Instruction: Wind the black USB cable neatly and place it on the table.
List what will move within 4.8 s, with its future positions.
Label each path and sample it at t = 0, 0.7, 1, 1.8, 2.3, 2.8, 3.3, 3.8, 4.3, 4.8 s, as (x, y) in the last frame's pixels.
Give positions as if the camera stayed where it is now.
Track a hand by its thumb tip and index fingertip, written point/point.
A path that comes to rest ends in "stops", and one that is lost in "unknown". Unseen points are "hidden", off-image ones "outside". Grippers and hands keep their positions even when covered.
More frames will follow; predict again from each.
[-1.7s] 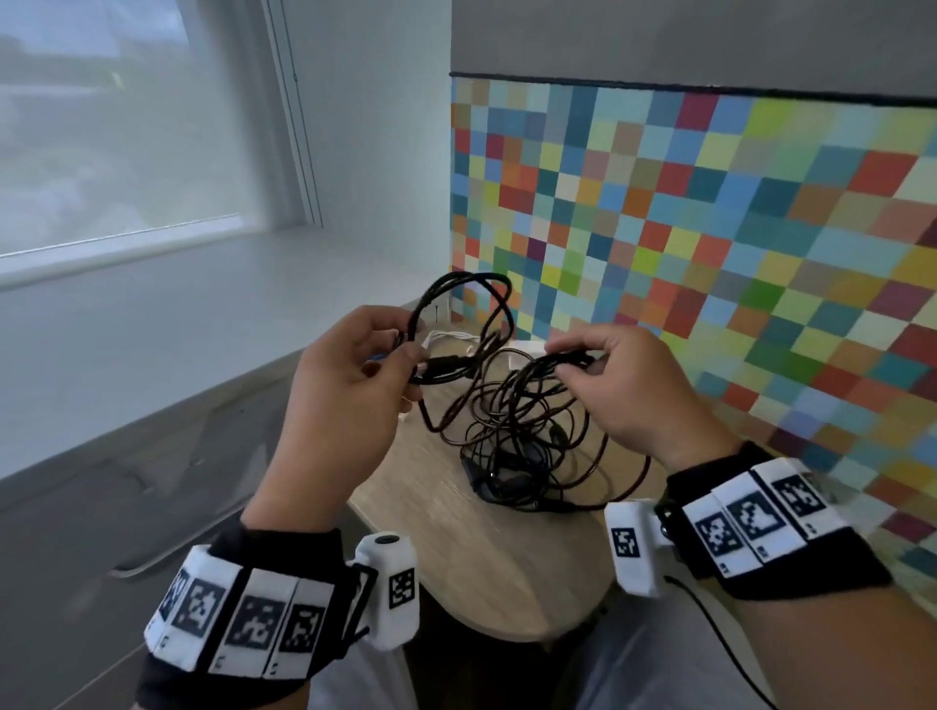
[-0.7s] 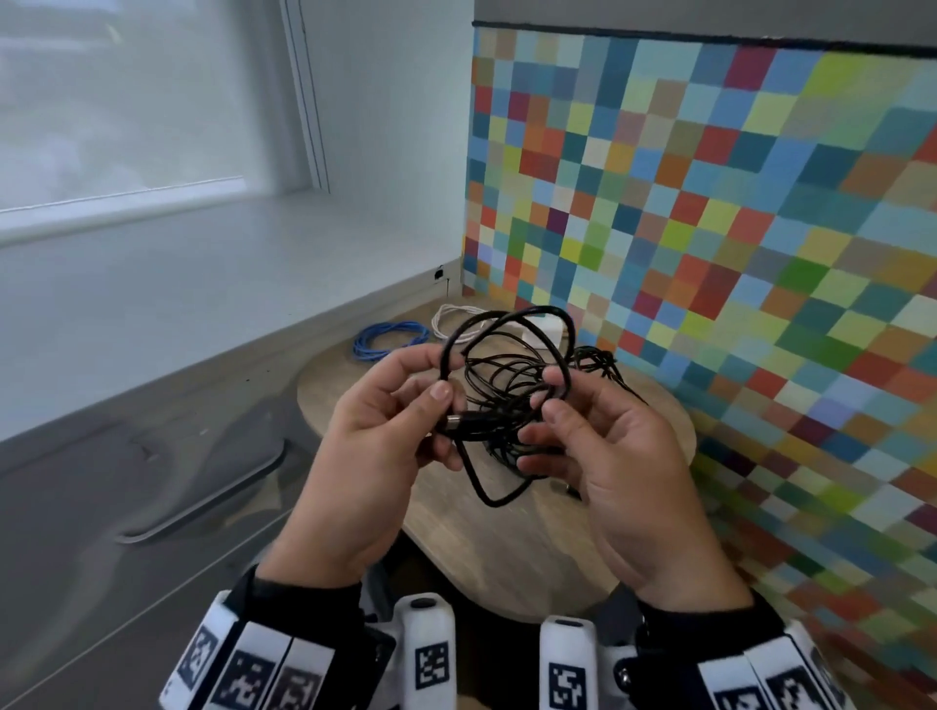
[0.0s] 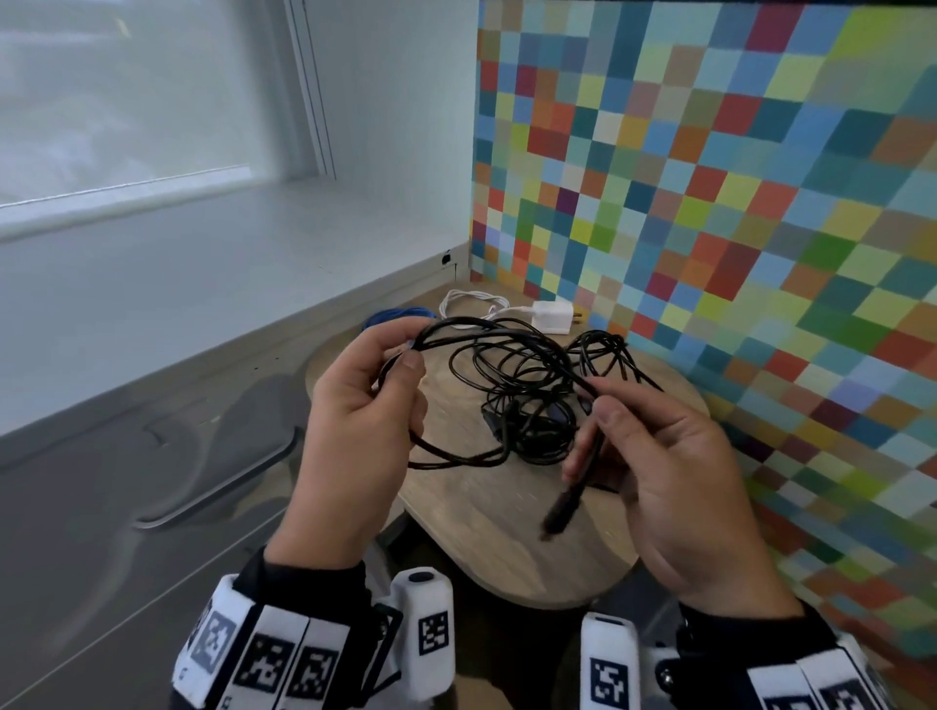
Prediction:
short black USB cable: (490, 403) (475, 405) (433, 429) (571, 463) (529, 439) (538, 440) (577, 450) (552, 443) (559, 428) (508, 444)
left hand: (410, 355)/(435, 330) (404, 333)/(413, 365) (320, 335)/(311, 337) (491, 508)/(502, 470) (402, 354)/(412, 397) (471, 387)/(452, 416) (516, 479)/(516, 408) (469, 380)/(488, 371) (435, 438)/(451, 430) (415, 394)/(451, 402)
right hand: (606, 405)/(583, 381) (562, 429)/(564, 426) (630, 395)/(617, 395) (680, 383)/(667, 381) (647, 402)/(656, 342) (653, 421)/(683, 328) (663, 411)/(693, 322) (651, 438)/(664, 341) (680, 395)/(694, 335) (571, 425)/(573, 418)

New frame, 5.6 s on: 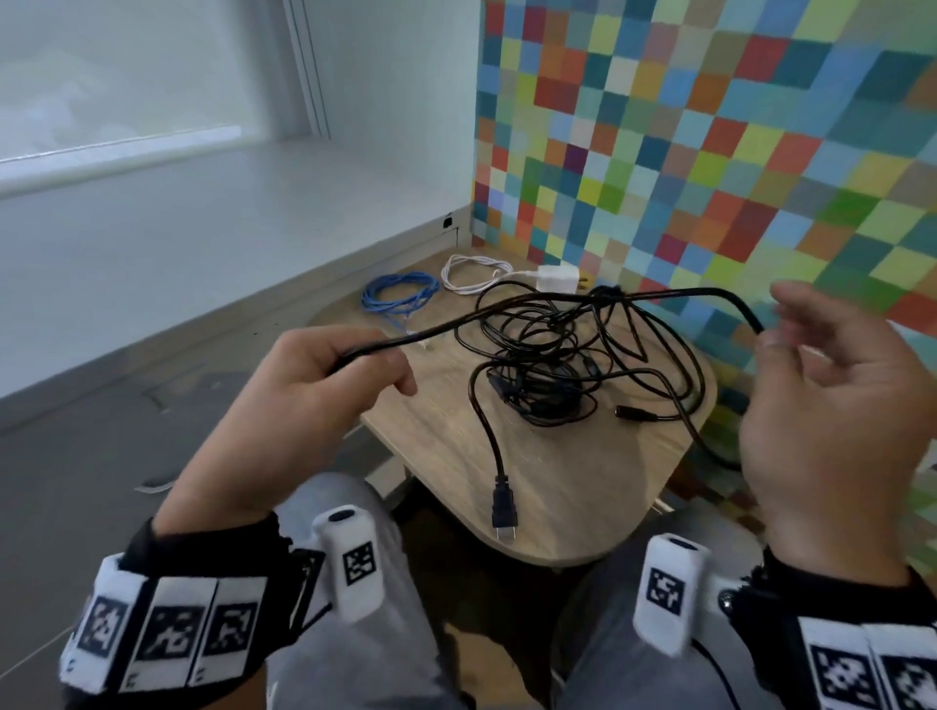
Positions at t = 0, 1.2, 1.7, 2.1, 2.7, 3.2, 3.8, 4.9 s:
short black USB cable: (586, 315) (440, 289) (512, 319) (509, 425) (505, 408) (464, 311) (468, 319) (527, 422)
left hand: (406, 367)/(397, 399) (323, 272)/(359, 284) (506, 352)/(532, 357) (511, 386)/(512, 435) (472, 344)/(510, 391) (347, 270)/(369, 316) (382, 283)/(405, 332) (511, 362)/(506, 393)
right hand: (780, 325)/(779, 285) (580, 375)/(560, 327) (501, 425)/(468, 413) (488, 436)/(492, 428) (581, 404)/(582, 382) (683, 338)/(684, 316) (513, 403)/(540, 311) (512, 438)/(508, 418)

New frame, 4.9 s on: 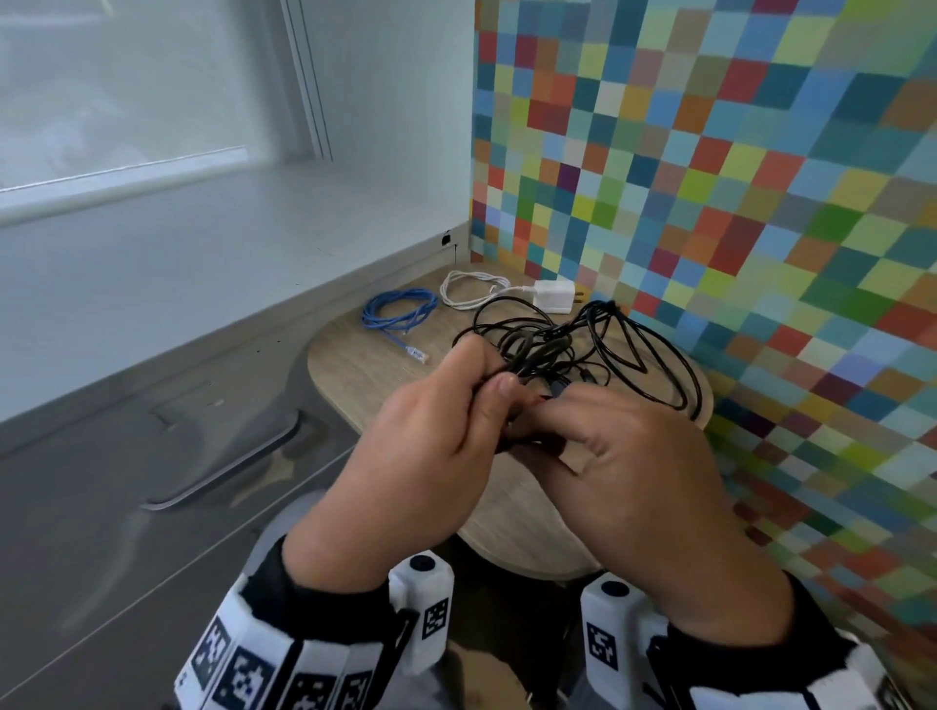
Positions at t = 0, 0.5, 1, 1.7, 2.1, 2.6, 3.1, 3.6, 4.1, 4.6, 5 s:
short black USB cable: (520, 436) (540, 449) (525, 419) (442, 360) (484, 368) (512, 365) (518, 374) (501, 359) (340, 320) (276, 335) (384, 300)
left hand: (504, 378)/(499, 408) (515, 395)/(541, 445) (482, 373)/(478, 407) (371, 313)/(386, 345) (411, 322)/(429, 360) (451, 337)/(460, 373) (473, 350)/(484, 389) (458, 306)/(461, 356) (270, 264)/(271, 305) (171, 291)/(178, 335) (302, 259)/(310, 304)
right hand: (506, 452)/(502, 433) (543, 436)/(535, 408) (562, 422)/(549, 377) (604, 402)/(594, 359) (590, 380)/(582, 369) (541, 402)/(522, 382) (551, 395)/(535, 367) (499, 421)/(500, 349) (477, 408)/(462, 386) (408, 433)/(395, 456) (445, 382)/(441, 324)

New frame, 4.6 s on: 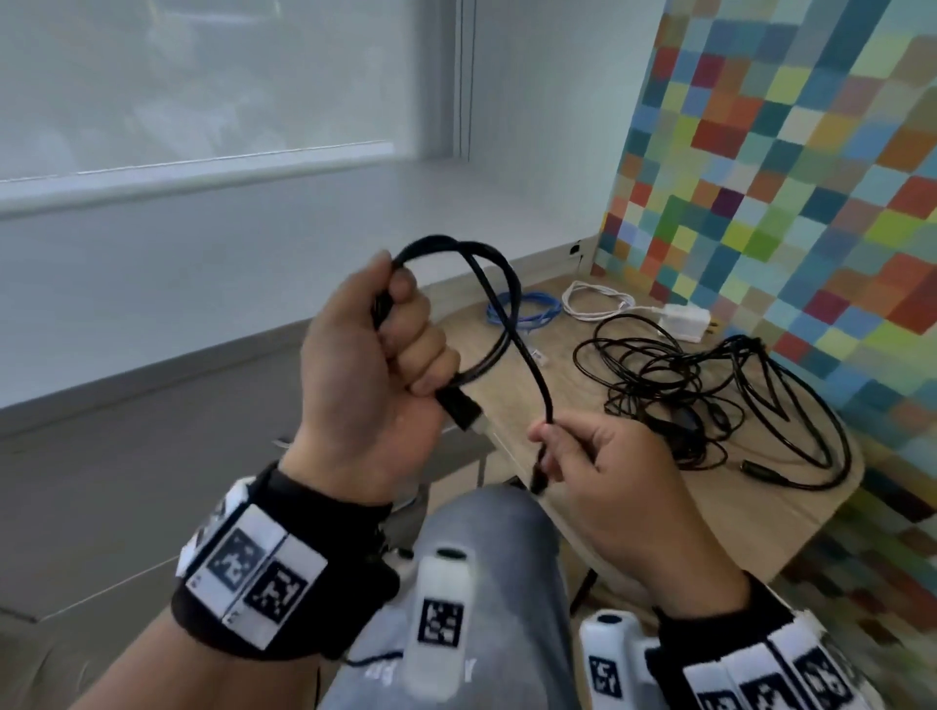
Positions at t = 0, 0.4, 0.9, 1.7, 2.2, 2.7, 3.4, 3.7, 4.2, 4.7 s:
short black USB cable: (457, 315) (569, 300) (646, 361) (661, 378) (619, 360) (580, 343) (623, 343) (624, 339) (637, 348) (530, 345)
left hand: (390, 262)/(398, 301) (497, 250)/(504, 292) (563, 304)/(588, 349) (564, 339)/(588, 373) (526, 311)/(552, 349) (478, 298)/(512, 335) (531, 316)/(555, 370) (537, 319)/(562, 371) (577, 356)/(594, 376) (490, 359)/(489, 346)
right hand: (544, 429)/(528, 447) (608, 387)/(599, 331) (646, 391)/(628, 386) (687, 390)/(681, 378) (629, 438)/(671, 368) (612, 450)/(611, 440) (614, 427)/(621, 408) (623, 445)/(643, 386) (639, 430)/(674, 357) (577, 416)/(601, 349)

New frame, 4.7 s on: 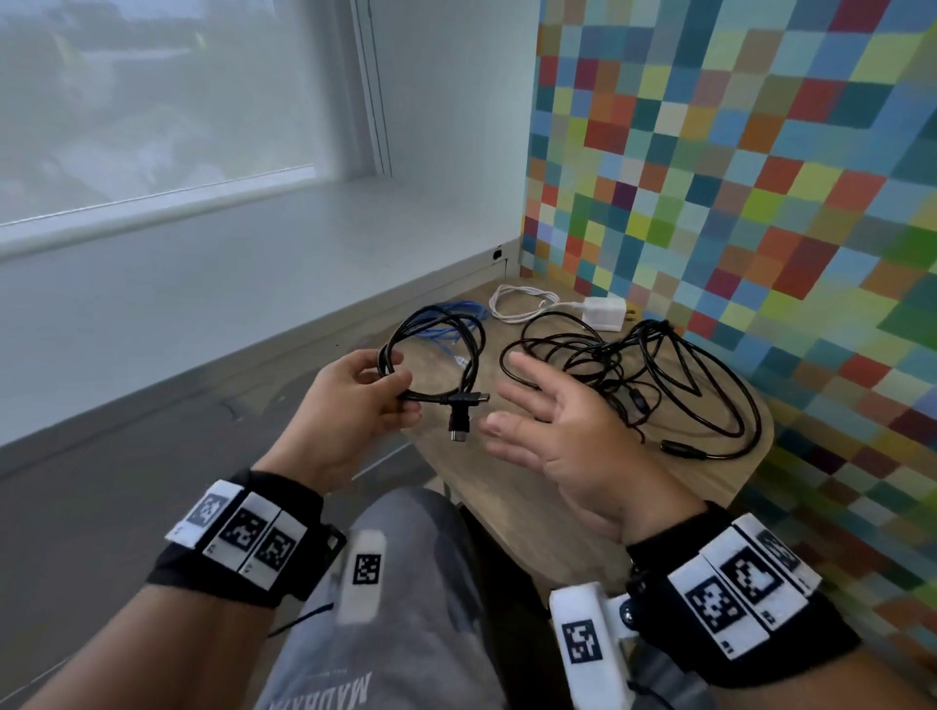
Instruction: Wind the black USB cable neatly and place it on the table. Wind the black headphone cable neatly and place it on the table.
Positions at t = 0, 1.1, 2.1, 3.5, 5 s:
short black USB cable: (435, 357) hidden hidden (418, 335) (418, 335)
thin black headphone cable: (622, 401) (622, 401) (622, 401) (780, 226) (668, 217)
long bundled black cable: (644, 369) (653, 366) (632, 304) (583, 374) (583, 374)
left hand: (406, 375)/(406, 362) (597, 356)/(581, 355) (625, 265)/(607, 281) (603, 264)/(627, 291) (654, 183)/(654, 194)
right hand: (489, 421)/(512, 352) (661, 369)/(663, 333) (739, 266)/(760, 240) (822, 195)/(782, 202) (668, 215)/(653, 185)

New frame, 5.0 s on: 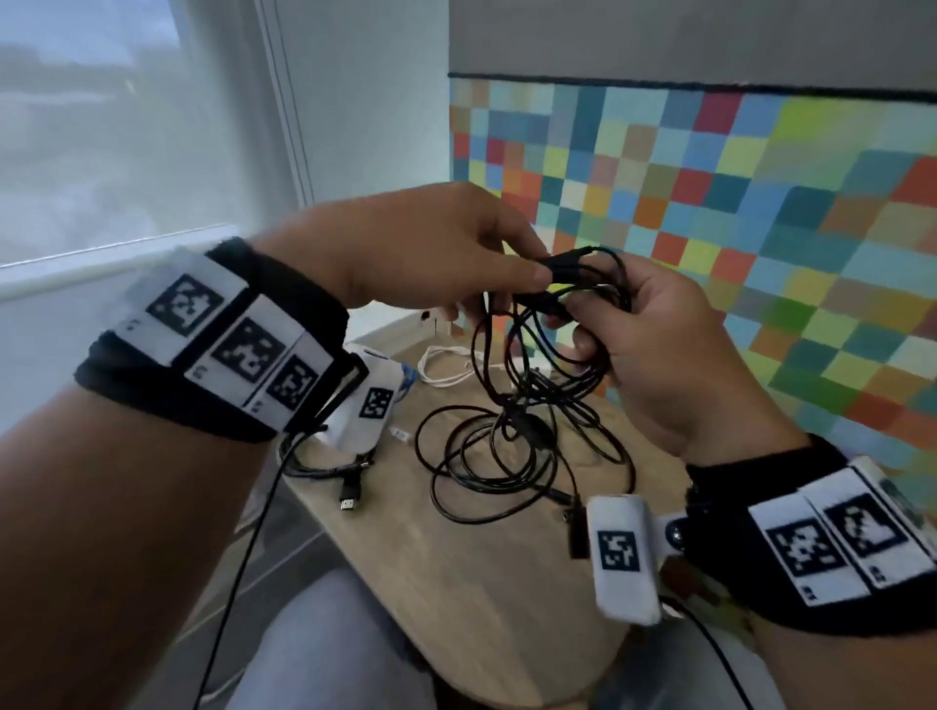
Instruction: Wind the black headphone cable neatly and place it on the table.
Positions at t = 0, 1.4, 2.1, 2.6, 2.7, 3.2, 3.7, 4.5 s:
thin black headphone cable: (549, 325) (442, 124) (531, 16) (615, 59) (603, 67) outside (503, 58) (471, 358)
left hand: (549, 271)/(553, 279) (503, 10)/(458, 71) outside outside outside outside (409, 12)/outside (449, 325)/(440, 319)
right hand: (570, 296)/(550, 270) (514, 129)/(500, 61) (606, 11)/outside (673, 4)/outside (650, 33)/outside outside (660, 6)/outside (479, 344)/(464, 306)

